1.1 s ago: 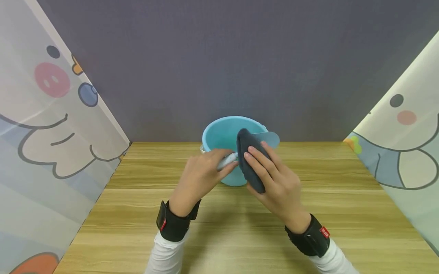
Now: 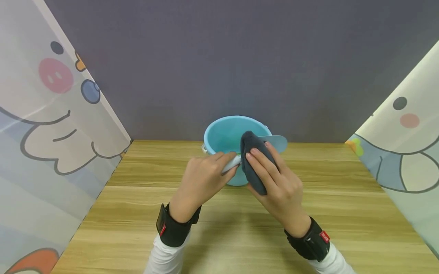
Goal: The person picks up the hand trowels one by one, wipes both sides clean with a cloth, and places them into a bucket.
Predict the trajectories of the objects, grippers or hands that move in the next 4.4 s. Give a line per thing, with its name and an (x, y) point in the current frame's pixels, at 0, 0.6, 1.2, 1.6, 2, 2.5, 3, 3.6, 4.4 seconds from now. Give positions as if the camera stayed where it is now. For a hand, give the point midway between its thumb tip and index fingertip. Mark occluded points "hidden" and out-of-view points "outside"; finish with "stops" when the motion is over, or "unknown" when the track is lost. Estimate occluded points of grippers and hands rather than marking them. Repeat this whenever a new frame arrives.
light blue hand trowel: (252, 152) (252, 152) (250, 153) (251, 153) (250, 152) (248, 151) (249, 151) (247, 151) (241, 144)
dark gray cloth: (256, 161) (257, 161) (255, 159) (256, 159) (256, 158) (262, 155) (272, 150) (282, 146) (286, 144)
left hand: (235, 162) (236, 163) (234, 162) (235, 162) (234, 162) (234, 162) (233, 162) (231, 162) (225, 155)
right hand: (249, 167) (252, 165) (250, 165) (251, 165) (251, 164) (255, 161) (264, 157) (279, 151) (284, 148)

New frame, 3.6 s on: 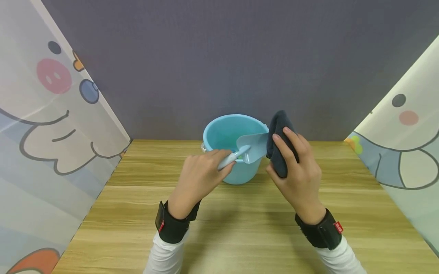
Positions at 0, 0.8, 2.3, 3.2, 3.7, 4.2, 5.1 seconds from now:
light blue hand trowel: (246, 149) (240, 143) (243, 158) (244, 154) (243, 151) (242, 150) (236, 132)
dark gray cloth: (281, 144) (285, 142) (255, 158) (267, 150) (274, 145) (277, 143) (288, 140)
left hand: (231, 161) (224, 154) (238, 164) (232, 158) (230, 156) (229, 155) (222, 141)
right hand: (277, 149) (283, 146) (251, 164) (264, 153) (271, 147) (274, 145) (286, 140)

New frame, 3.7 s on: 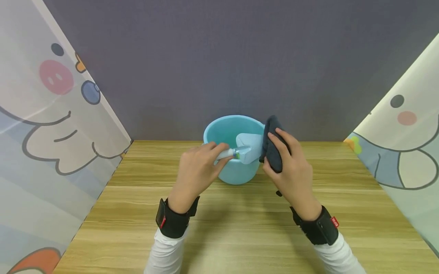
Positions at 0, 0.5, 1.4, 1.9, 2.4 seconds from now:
light blue hand trowel: (242, 151) (241, 149) (235, 132) (233, 147) hidden
dark gray cloth: (273, 145) (276, 143) (287, 140) (292, 138) (292, 138)
left hand: (229, 156) (228, 155) (221, 141) (224, 140) (236, 147)
right hand: (270, 147) (273, 145) (285, 140) (290, 139) (291, 138)

